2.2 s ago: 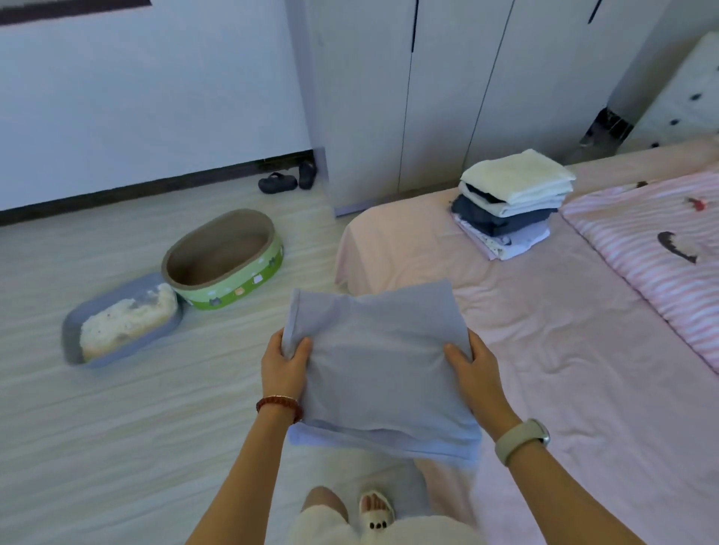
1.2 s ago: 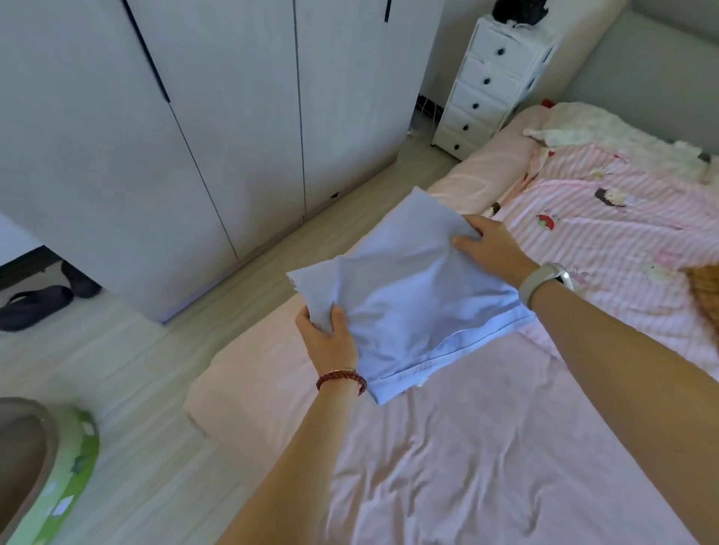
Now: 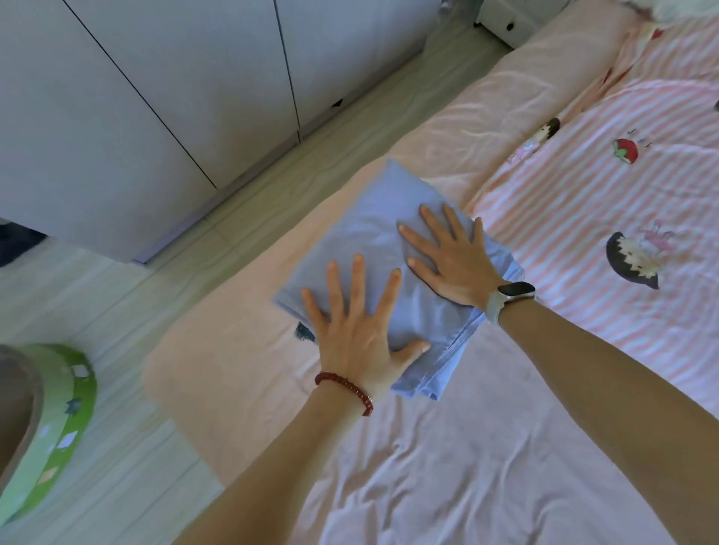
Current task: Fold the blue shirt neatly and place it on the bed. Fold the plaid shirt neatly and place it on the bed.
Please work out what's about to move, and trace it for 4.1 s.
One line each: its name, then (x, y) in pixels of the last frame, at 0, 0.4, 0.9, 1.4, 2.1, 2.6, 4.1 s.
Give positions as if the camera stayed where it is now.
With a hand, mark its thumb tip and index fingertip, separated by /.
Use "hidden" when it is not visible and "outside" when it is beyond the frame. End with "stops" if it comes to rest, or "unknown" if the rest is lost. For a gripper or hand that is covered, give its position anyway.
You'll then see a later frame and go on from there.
left hand: (424, 338)/(393, 270) (417, 365)/(386, 293) (341, 424)/(338, 362) outside outside outside outside
right hand: (407, 258)/(400, 220) (409, 274)/(404, 235) (473, 455)/(477, 416) outside outside outside outside

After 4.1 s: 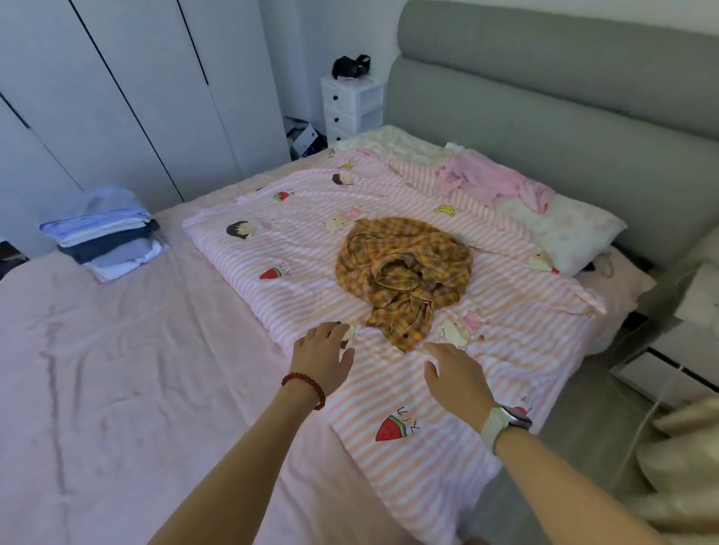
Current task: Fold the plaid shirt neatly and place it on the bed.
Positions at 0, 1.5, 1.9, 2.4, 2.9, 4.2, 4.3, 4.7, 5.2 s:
yellow plaid shirt: (403, 275) (401, 221) (337, 223) (250, 340) (113, 401) (238, 444) (234, 447) (223, 447) (222, 446)
left hand: (350, 344)/(347, 321) (378, 75)/(374, 104) outside outside outside (170, 529)/(168, 538) (155, 533)/(154, 541) outside (171, 529)/(178, 522)
right hand: (426, 358)/(423, 337) (392, 126)/(378, 123) outside (235, 136)/(218, 149) outside/(23, 198) (229, 511)/(239, 503) (231, 502)/(235, 503) (228, 456)/(239, 444) (268, 476)/(262, 482)

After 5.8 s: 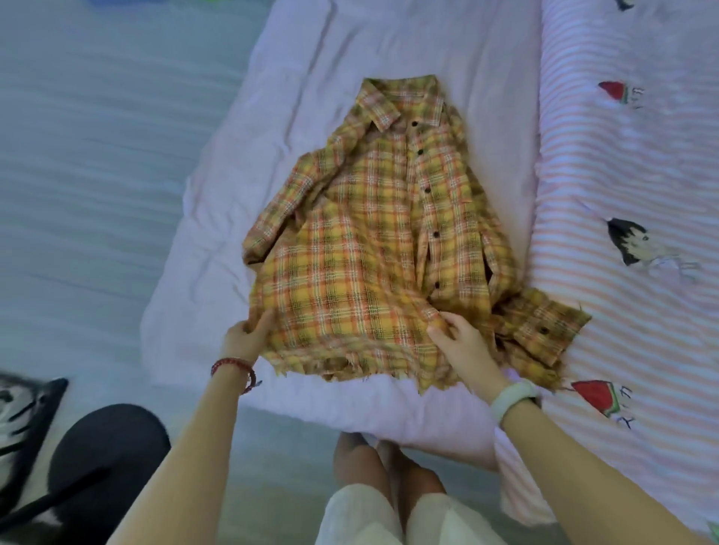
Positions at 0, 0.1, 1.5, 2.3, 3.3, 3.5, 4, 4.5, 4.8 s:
yellow plaid shirt: (388, 242) (387, 242) (389, 236) (379, 238) (392, 261) (389, 267) (385, 258) (379, 252) (377, 238)
left hand: (270, 312)/(266, 328) (284, 339)/(279, 349) (436, 260)/(441, 274) (359, 322)/(345, 317) (388, 366)/(379, 370) (376, 397)/(364, 378) (329, 322)/(322, 313) (333, 193)/(313, 160) (284, 149)/(286, 151)
right hand: (426, 323)/(433, 313) (415, 345)/(424, 332) (446, 322)/(439, 306) (463, 335)/(470, 334) (537, 442)/(544, 427) (454, 422)/(457, 384) (414, 359)/(413, 340) (393, 207)/(393, 189) (405, 167)/(407, 157)

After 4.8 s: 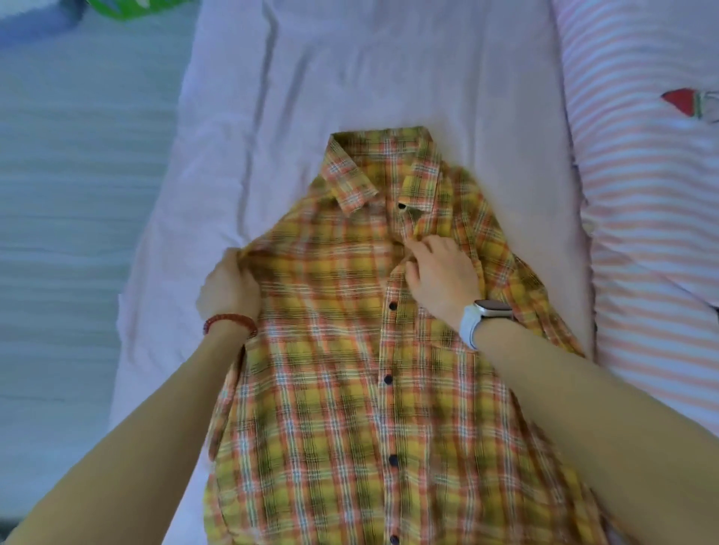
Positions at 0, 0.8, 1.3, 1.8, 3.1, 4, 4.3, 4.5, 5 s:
yellow plaid shirt: (388, 365) (380, 309) (366, 300) (374, 352) (312, 382) (279, 405) (291, 397) (280, 410) (360, 393)
left hand: (236, 260)/(240, 257) (357, 191)/(355, 183) (293, 196)/(279, 169) (190, 411)/(196, 410) (41, 400)/(33, 418) outside (7, 404)/(1, 431) (122, 386)/(138, 385) (220, 326)/(233, 320)
right hand: (410, 256)/(408, 235) (391, 157)/(388, 154) (366, 223)/(362, 174) (250, 436)/(246, 390) (104, 474)/(102, 479) (69, 379)/(82, 341) (111, 407)/(99, 387) (152, 426)/(161, 410) (266, 412)/(262, 431)

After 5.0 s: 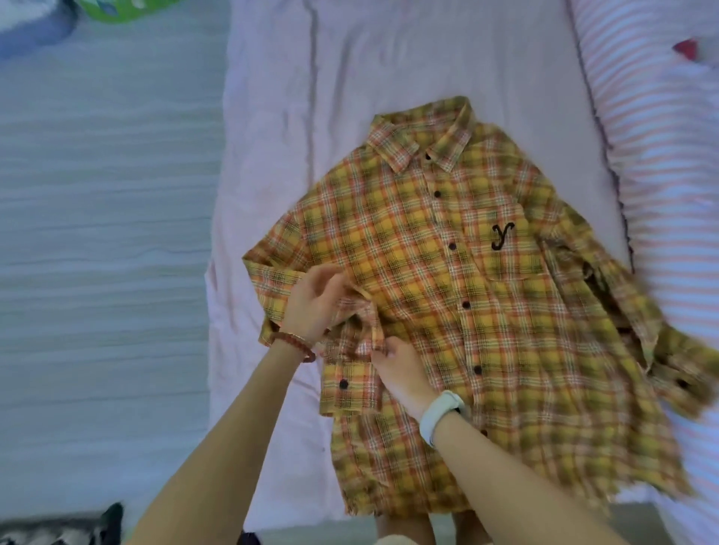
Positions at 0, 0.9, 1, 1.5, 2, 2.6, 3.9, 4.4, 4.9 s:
yellow plaid shirt: (461, 315) (466, 307) (468, 306) (459, 307) (460, 308) (464, 327) (463, 338) (459, 329) (454, 323)
left hand: (339, 273)/(345, 269) (380, 264)/(352, 236) (376, 311)/(336, 288) (332, 381)/(324, 390) (351, 448)/(350, 454) (354, 496)/(346, 503) (383, 509)/(380, 513) (384, 504)/(375, 505) (383, 516)/(378, 518)
right hand: (372, 348)/(375, 361) (531, 195)/(539, 166) (494, 248)/(492, 217) (462, 390)/(481, 366) (474, 450)/(483, 425) (548, 497)/(519, 472) (489, 512)/(448, 483) (500, 526)/(458, 495) (561, 492)/(558, 459)

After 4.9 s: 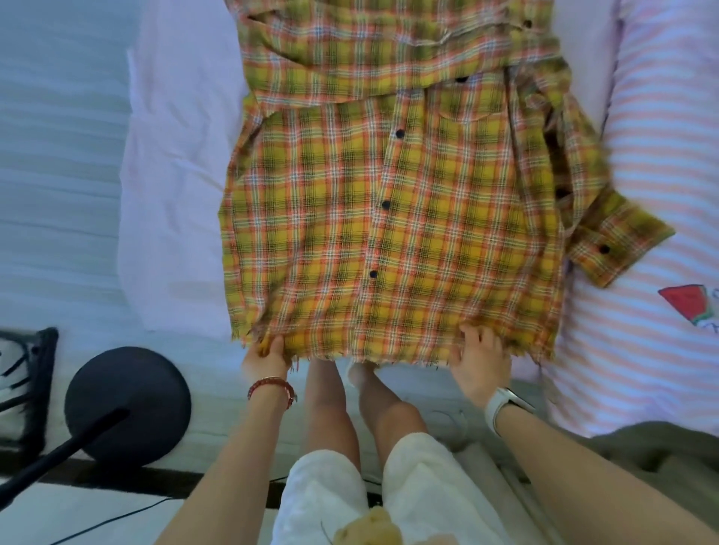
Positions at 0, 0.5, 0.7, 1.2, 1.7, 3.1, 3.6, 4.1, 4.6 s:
yellow plaid shirt: (395, 163) (404, 153) (412, 141) (416, 127) (492, 60) (563, 31) outside (406, 90) (400, 98)
left hand: (280, 337)/(277, 342) (351, 272)/(324, 244) (412, 205)/(396, 167) (464, 179)/(448, 158) (698, 92)/(717, 36) outside outside outside/(274, 12) outside
right hand: (456, 346)/(464, 322) (570, 244)/(586, 226) (614, 217)/(654, 191) (706, 189)/(708, 193) outside outside outside outside (430, 99)/(431, 68)

